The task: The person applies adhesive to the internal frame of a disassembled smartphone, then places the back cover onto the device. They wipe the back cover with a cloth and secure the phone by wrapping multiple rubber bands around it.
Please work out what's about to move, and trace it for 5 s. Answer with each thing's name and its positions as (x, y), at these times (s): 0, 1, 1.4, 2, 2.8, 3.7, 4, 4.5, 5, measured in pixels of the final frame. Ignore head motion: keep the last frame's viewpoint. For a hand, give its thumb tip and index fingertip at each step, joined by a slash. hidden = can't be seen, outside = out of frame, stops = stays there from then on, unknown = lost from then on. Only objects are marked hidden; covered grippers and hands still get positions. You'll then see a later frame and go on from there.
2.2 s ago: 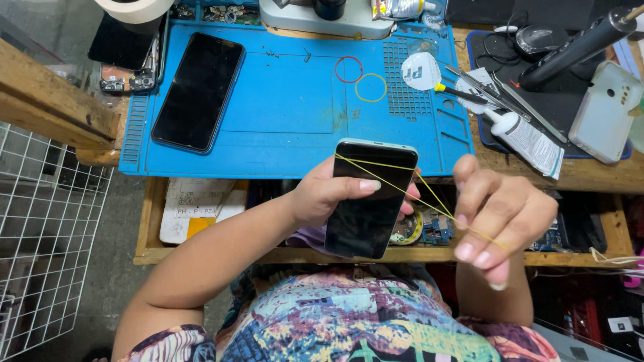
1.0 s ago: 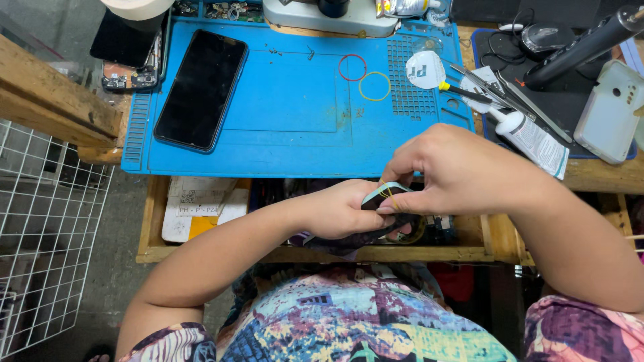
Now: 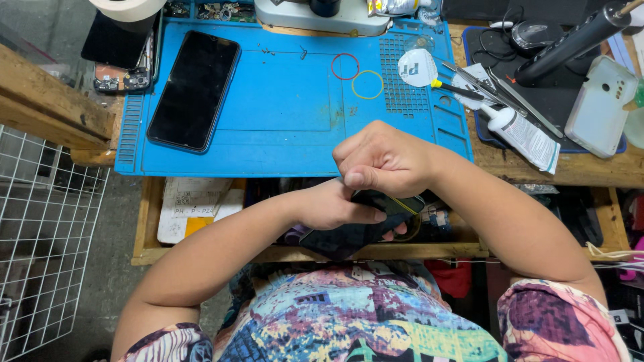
smartphone with mint-green frame: (364, 221) (358, 189) (332, 154) (306, 118) stops
yellow rubber band: (402, 205) (377, 145) (334, 103) (294, 64) stops
white and yellow tape roll: (404, 220) (404, 220) (404, 220) (410, 204) hidden hidden hidden hidden hidden
left hand: (383, 219)/(399, 220) (345, 125)/(403, 150) (297, 96)/(366, 106) (258, 65)/(322, 66) stops
right hand: (349, 183)/(369, 188) (413, 145)/(411, 137) (457, 183)/(454, 175) (423, 200)/(424, 183) (439, 207)/(445, 195) (462, 202)/(465, 189) (460, 199)/(463, 190) (431, 207)/(444, 201) (373, 216)/(360, 170)

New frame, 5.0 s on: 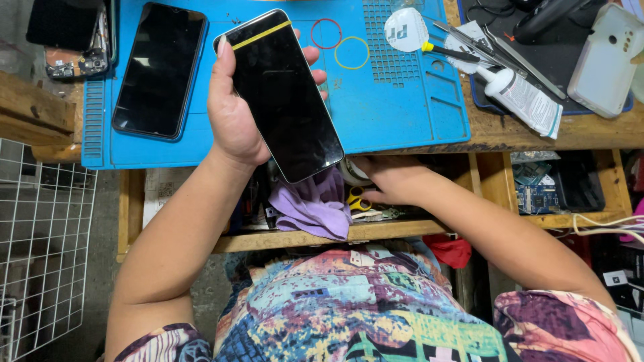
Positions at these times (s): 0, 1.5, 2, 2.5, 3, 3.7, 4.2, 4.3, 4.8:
smartphone with mint-green frame: (283, 97) (277, 100) (275, 94) (278, 94) (277, 95) (257, 87) (334, 157) (329, 167) (347, 174)
yellow rubber band: (261, 35) (254, 39) (246, 34) (254, 32) (252, 33) (187, 61) (247, 178) (237, 188) (277, 198)
yellow rubber band: (352, 52) (352, 52) (352, 52) (352, 52) (345, 54) (382, 121) (421, 136) (404, 149) (375, 155)
purple cloth: (312, 205) (298, 214) (411, 177) (321, 204) (288, 243) stops
round white container with red label: (356, 169) (379, 190) stops
left hand: (218, 40)/(292, 34) (214, 44)/(284, 37) (207, 43)/(280, 29) (212, 44)/(281, 33) (211, 40)/(281, 30) (197, 84)/(226, 17) (105, 135)/(292, 46) (267, 140)/(332, 87) (371, 194)/(381, 167)
right hand: (365, 198)/(349, 151) (326, 222)/(321, 208) (464, 192)/(477, 172) (359, 218)/(344, 193) (344, 77)/(352, 62) (372, 134)/(371, 102) (406, 150)/(401, 132) (417, 156)/(398, 140) (400, 167)/(384, 142)

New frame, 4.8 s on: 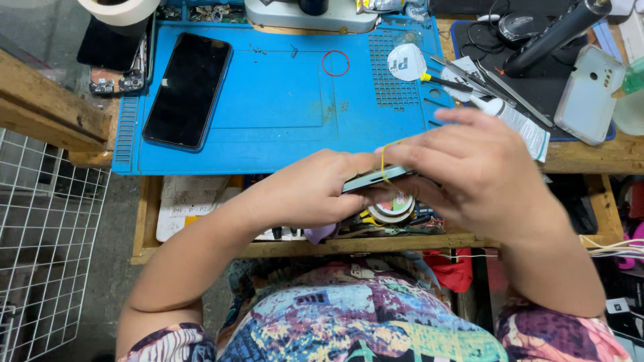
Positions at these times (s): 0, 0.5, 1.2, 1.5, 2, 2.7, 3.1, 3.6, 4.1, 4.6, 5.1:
smartphone with mint-green frame: (357, 183) (344, 159) (356, 170) (363, 195) (360, 178) (362, 194) (360, 215) (365, 215) (368, 220) (351, 179) (307, 122)
yellow rubber band: (295, 202) (334, 212) (344, 220) (333, 241) (353, 236) (330, 244) (319, 248) (322, 252) (321, 255) (332, 238) (327, 192)
yellow rubber band: (384, 165) (398, 131) (408, 135) (397, 160) (393, 146) (390, 162) (386, 188) (399, 192) (401, 194) (362, 130) (290, 63)
left hand: (379, 202)/(388, 179) (288, 115)/(382, 121) (300, 132)/(398, 147) (356, 192)/(396, 188) (359, 171)/(396, 156) (378, 198)/(399, 195) (376, 221)/(387, 232) (375, 218)/(394, 226) (375, 221)/(394, 229) (351, 170)/(392, 157) (300, 115)/(341, 86)
right hand: (406, 178)/(391, 155) (561, 136)/(529, 167) (547, 170)/(474, 52) (415, 232)/(362, 100) (486, 212)/(457, 190) (391, 175)/(383, 150) (386, 202)/(381, 187) (377, 154)/(377, 167) (364, 166)/(387, 179) (408, 138)/(404, 119) (377, 86)/(372, 71)

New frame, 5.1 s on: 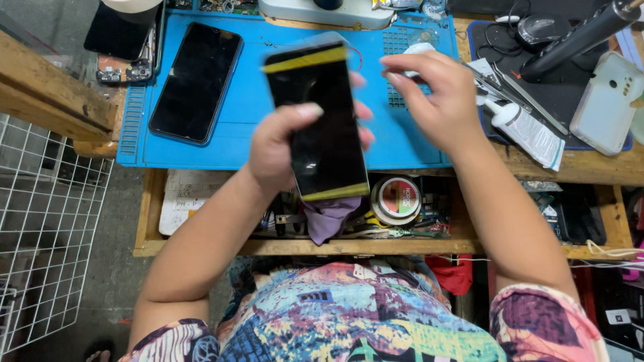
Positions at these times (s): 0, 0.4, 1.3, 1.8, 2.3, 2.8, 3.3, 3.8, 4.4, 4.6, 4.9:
smartphone with mint-green frame: (319, 121) (278, 91) (347, 164) (382, 149) (379, 134) (361, 128) (370, 168) (379, 165) (393, 162) (401, 164) (352, 119)
yellow rubber band: (336, 192) (319, 156) (318, 219) (332, 204) (351, 199) (374, 194) hidden hidden hidden hidden (334, 197)
yellow rubber band: (305, 60) (239, 33) (371, 121) (420, 113) (410, 93) (356, 87) hidden hidden hidden hidden (361, 60)
red rubber band: (353, 58) (352, 64) (375, 118) (429, 114) (422, 156) (398, 151) (399, 157) (424, 136) (371, 140) (396, 147) (397, 132)
left hand: (312, 114)/(354, 85) (255, 75)/(294, 34) (309, 107)/(387, 132) (350, 145)/(389, 171) (343, 146)/(388, 147) (340, 180)/(387, 134) (361, 163)/(387, 151) (381, 203)/(392, 154) (385, 193)/(398, 157) (379, 183)/(404, 155) (292, 120)/(378, 122)
right hand: (390, 86)/(386, 70) (350, 77)/(359, 69) (375, 142)/(375, 91) (423, 143)/(442, 72) (409, 194)/(436, 108) (384, 164)/(392, 119) (418, 175)/(394, 160) (423, 197)/(398, 165) (399, 206)/(361, 157) (416, 185)/(420, 124) (488, 146)/(517, 142)

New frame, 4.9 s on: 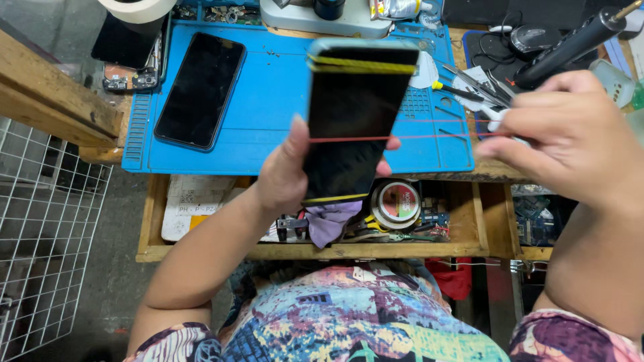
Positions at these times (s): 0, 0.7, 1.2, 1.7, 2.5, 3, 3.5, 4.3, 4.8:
smartphone with mint-green frame: (354, 123) (333, 120) (332, 119) (385, 172) (365, 146) (396, 164) (395, 184) (369, 140) (369, 146)
yellow rubber band: (336, 198) (341, 201) (339, 196) (348, 227) (358, 213) hidden hidden (348, 204) (348, 211)
yellow rubber band: (362, 66) (327, 57) (327, 59) (420, 125) (368, 99) (418, 147) (405, 121) (387, 85) (386, 90)
red rubber band: (397, 135) (392, 124) (386, 124) (419, 140) (388, 163) (446, 149) (408, 143) (370, 137) (370, 142)
left hand: (297, 122)/(379, 126) (266, 115)/(373, 127) (266, 114)/(368, 117) (351, 147)/(407, 171) (306, 147)/(399, 146) (352, 183)/(404, 172) (382, 183)/(401, 171) (332, 122)/(393, 134) (327, 131)/(395, 146)
right hand: (485, 149)/(513, 146) (596, 116)/(636, 77) (501, 150)/(460, 28) (424, 179)/(376, 57) (580, 208)/(534, 199) (450, 193)/(424, 107) (393, 201)/(380, 175) (426, 135)/(443, 126) (399, 157)/(416, 143)

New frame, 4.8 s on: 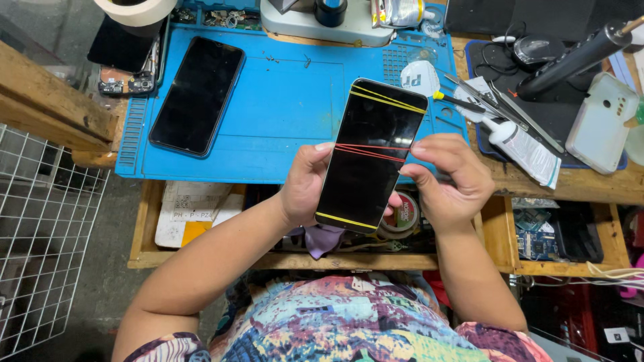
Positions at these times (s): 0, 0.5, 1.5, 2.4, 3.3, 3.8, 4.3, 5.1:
smartphone with mint-green frame: (369, 155) (368, 158) (366, 157) (359, 143) (366, 152) (365, 162) (365, 147) (367, 154)
yellow rubber band: (346, 220) (346, 223) (346, 223) (347, 206) (344, 212) (348, 213) (343, 209) (336, 217)
yellow rubber band: (387, 100) (386, 100) (382, 96) (371, 87) (386, 99) (376, 109) (384, 95) (391, 103)
red rubber band: (370, 152) (369, 155) (366, 155) (360, 142) (370, 154) (369, 158) (366, 147) (368, 156)
left hand: (327, 140)/(395, 155) (324, 141)/(394, 161) (321, 140)/(392, 165) (324, 129)/(377, 129) (342, 143)/(386, 149) (347, 147)/(383, 167) (334, 128)/(386, 136) (335, 124)/(392, 144)
right hand: (399, 167)/(417, 153) (398, 170)/(411, 165) (402, 176)/(415, 163) (475, 270)/(483, 278) (421, 124)/(419, 106) (383, 107)/(385, 97) (439, 91)/(447, 71) (420, 115)/(424, 98)

